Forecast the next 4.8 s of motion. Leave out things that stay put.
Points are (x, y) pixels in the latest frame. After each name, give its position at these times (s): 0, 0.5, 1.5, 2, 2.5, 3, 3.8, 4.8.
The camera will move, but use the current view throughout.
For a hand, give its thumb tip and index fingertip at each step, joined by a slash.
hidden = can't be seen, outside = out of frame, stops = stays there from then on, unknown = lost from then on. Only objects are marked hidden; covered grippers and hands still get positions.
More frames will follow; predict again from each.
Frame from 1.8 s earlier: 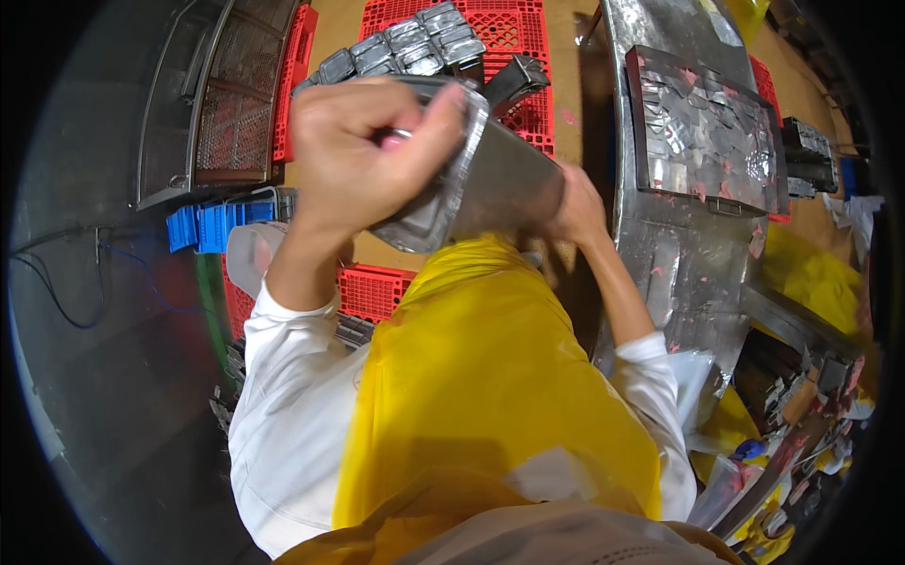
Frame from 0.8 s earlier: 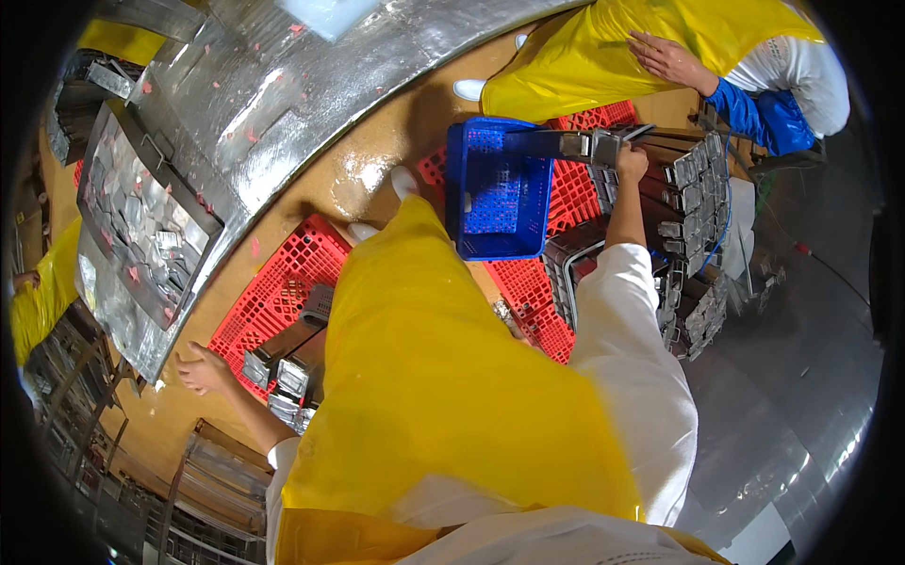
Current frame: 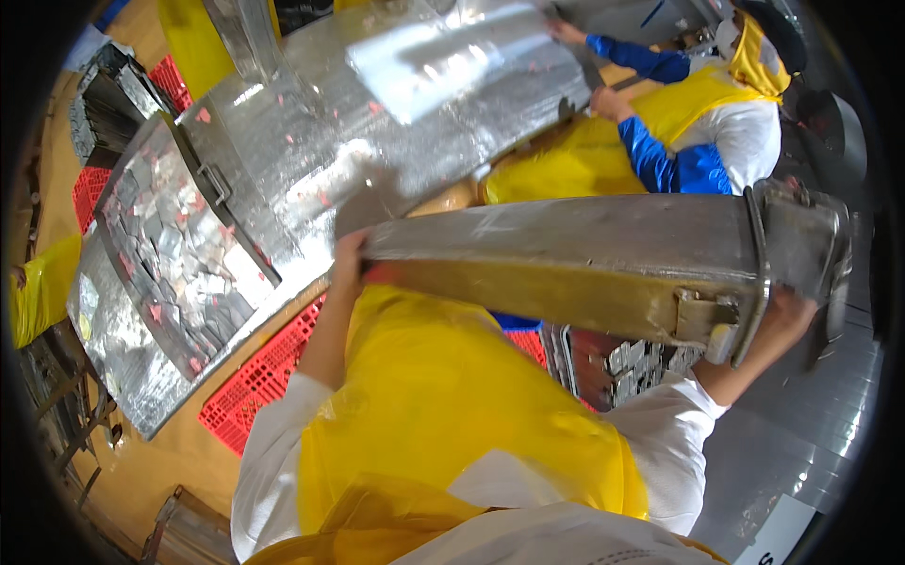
long steel mold with lid: (580, 266) (346, 181) (500, 8) (551, 18) outside outside outside (398, 10)
small square metal plate: hidden hidden hidden (211, 238) (417, 15) hidden hidden hidden
left hand: (353, 233)/(359, 231) (169, 331)/(172, 319) (224, 239)/(210, 247) (206, 245)/(202, 241) (397, 16)/(401, 27) outside outside (113, 215)/(131, 181)
right hand: (811, 235)/(792, 204) (477, 90)/(456, 79) outside outside outside outside (645, 0)/(628, 4) outside

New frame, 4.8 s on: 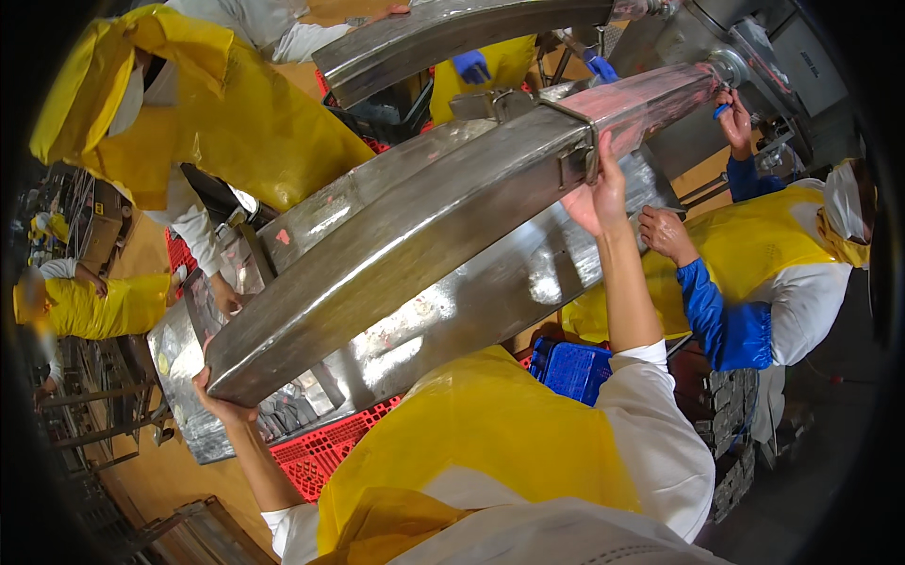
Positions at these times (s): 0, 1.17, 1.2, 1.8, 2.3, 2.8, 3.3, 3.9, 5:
long steel mold with lid: (410, 240) (321, 382) (323, 386) (372, 395) (355, 382) (334, 374) (339, 399) (361, 380) (332, 381)
left hand: (199, 370)/(211, 338) (329, 402)/(288, 370) (343, 404)/(302, 367) (310, 293)/(287, 300) (292, 248)/(269, 227) (274, 251)/(335, 247) (296, 373)/(307, 284) (331, 166)/(344, 165) (304, 195)/(317, 193)
right hand: (608, 134)/(565, 126) (393, 416)/(372, 303) (389, 412)/(355, 317) (365, 367)/(362, 303) (299, 322)/(319, 249) (309, 328)/(339, 294) (599, 365)/(602, 276) (279, 344)/(329, 166) (335, 389)/(313, 393)

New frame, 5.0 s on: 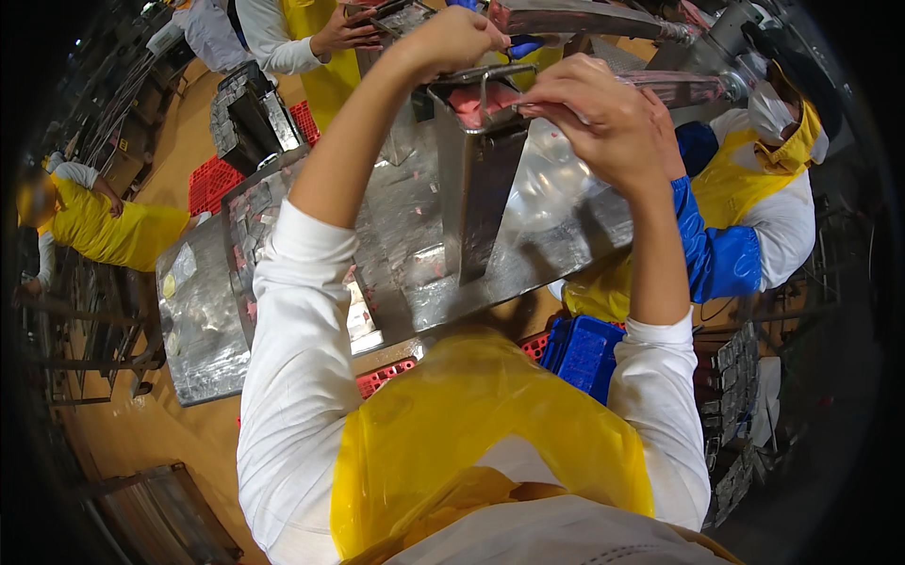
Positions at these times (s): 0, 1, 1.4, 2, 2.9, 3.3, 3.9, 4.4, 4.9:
long steel mold with lid: (478, 177) (472, 296) (400, 507) (410, 532) (406, 505) (369, 489) hidden hidden hidden
gray crate of upright steel molds: (345, 428) (345, 428) (345, 428) (345, 428) (375, 550) (368, 532) (342, 502) (345, 482) (327, 488)
left hand: (507, 39)/(499, 50) (524, 336)/(477, 354) (381, 555)/outside (388, 533)/(405, 542) (434, 537)/(463, 528) (404, 487)/(434, 472) (346, 471)/(347, 471) (379, 535)/(393, 535) (372, 544)/(368, 532)
right hand: (539, 116)/(535, 101) (478, 311)/(443, 262) (414, 467)/(381, 474) (352, 467)/(353, 450) (352, 485)/(357, 474) (314, 489)/(312, 477) (237, 497)/(233, 488) (333, 433)/(351, 432) (296, 421)/(317, 422)

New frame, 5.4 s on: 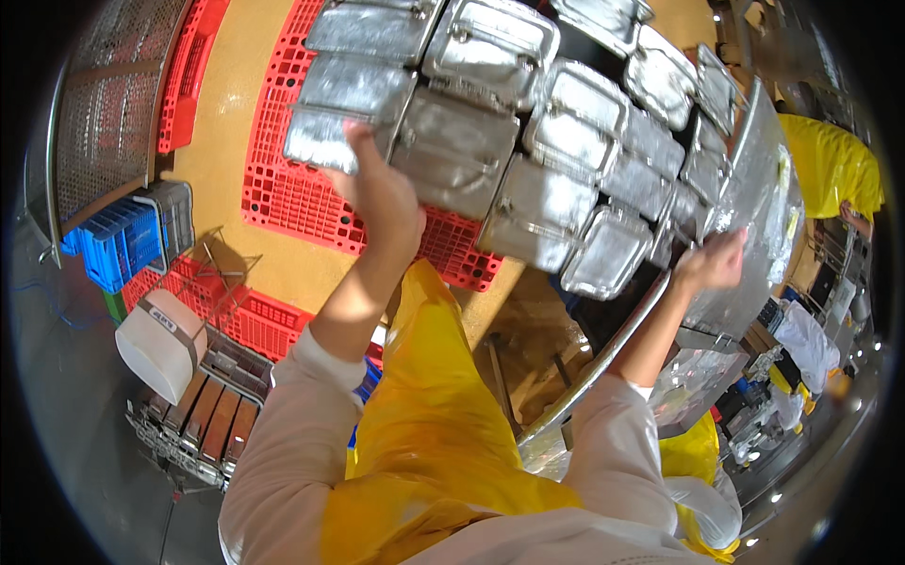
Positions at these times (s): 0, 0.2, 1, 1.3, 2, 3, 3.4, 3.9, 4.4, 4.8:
gray crate of upright steel molds: (523, 134) (563, 81) (586, 2) stops
blue perforated plastic basket: (330, 397) (330, 397) (357, 427) (344, 403) (409, 370) (379, 280) (367, 330) (365, 323) (372, 245) (395, 215)
small square metal plate: hidden hidden hidden hidden (374, 356) (374, 356) (431, 255) (421, 249) (412, 239) (441, 347)
left hand: (353, 123)/(334, 125) (417, 3)/(350, 28) (288, 213)/(295, 209) (263, 181)/(269, 173) (235, 229)/(236, 213) (383, 288)/(398, 284) (418, 282)/(451, 289) (416, 271)/(432, 285) (402, 248)/(399, 239) (432, 357)/(433, 344)
right hand: (745, 231)/(718, 245) (760, 143)/(739, 153) (396, 420)/(390, 416) (360, 408)/(338, 406) (360, 353)/(372, 348) (337, 331)/(337, 332) (298, 402)/(301, 402) (293, 396)/(299, 395) (345, 299)/(345, 303) (363, 281)/(359, 281)

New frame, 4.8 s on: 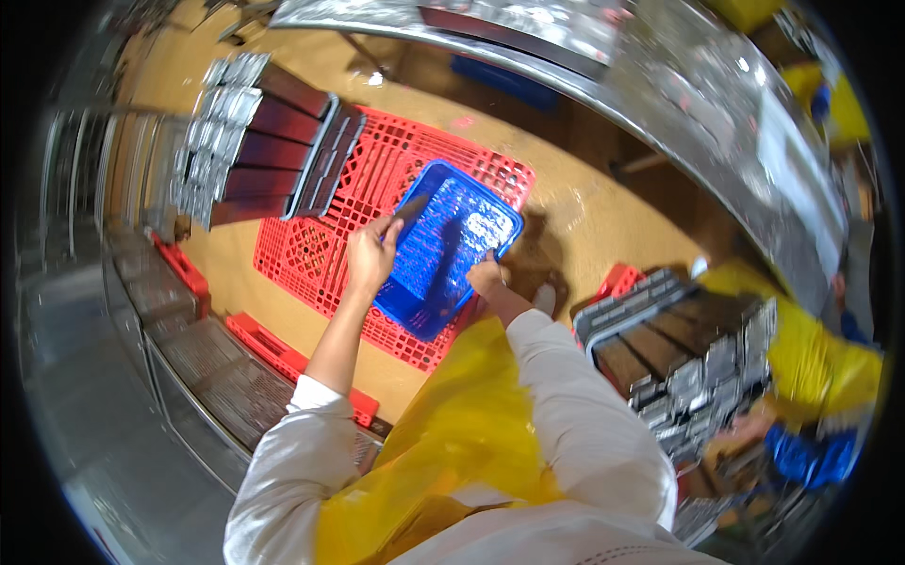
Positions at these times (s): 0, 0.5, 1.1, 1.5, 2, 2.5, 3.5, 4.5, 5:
blue perforated plastic basket: (443, 247) (432, 208) stops
small square metal plate: (409, 215) outside hidden hidden hidden hidden hidden hidden hidden
long steel mold with lid: hidden (760, 312) (777, 301) hidden (741, 157) (786, 29) hidden hidden hidden
left hand: (395, 223)/(392, 221) outside (476, 79)/(473, 79) (688, 146)/(671, 161) outside/(547, 7) unknown
right hand: (472, 280)/(475, 284) (661, 377)/(664, 368) (804, 326)/(798, 321) unknown

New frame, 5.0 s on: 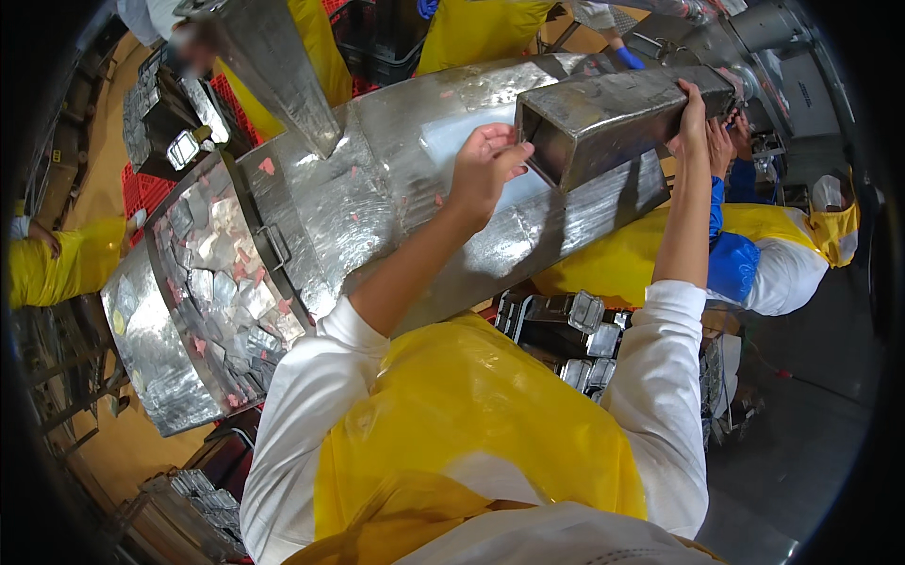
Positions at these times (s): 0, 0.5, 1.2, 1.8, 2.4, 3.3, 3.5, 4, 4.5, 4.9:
long steel mold with lid: (622, 120) (646, 113) (532, 142) (415, 227) (383, 239) (425, 260) (457, 268) (435, 235) (373, 262) (386, 267)
left hand: (524, 133)/(514, 127) (553, 89)/(551, 91) (310, 190)/(324, 188) (166, 372)/(176, 358) (183, 360)/(198, 334) (429, 266)/(340, 187) (508, 113)/(455, 101) (428, 56)/(415, 52) (288, 114)/(336, 138) outside
right hand: (685, 78)/(665, 81) (698, 102)/(689, 116) (700, 111)/(675, 107) (632, 128)/(598, 109) (573, 156)/(536, 136) (462, 252)/(458, 128) (479, 228)/(478, 124) (418, 133)/(458, 69) (377, 191)/(410, 145) (644, 164)/(590, 111)

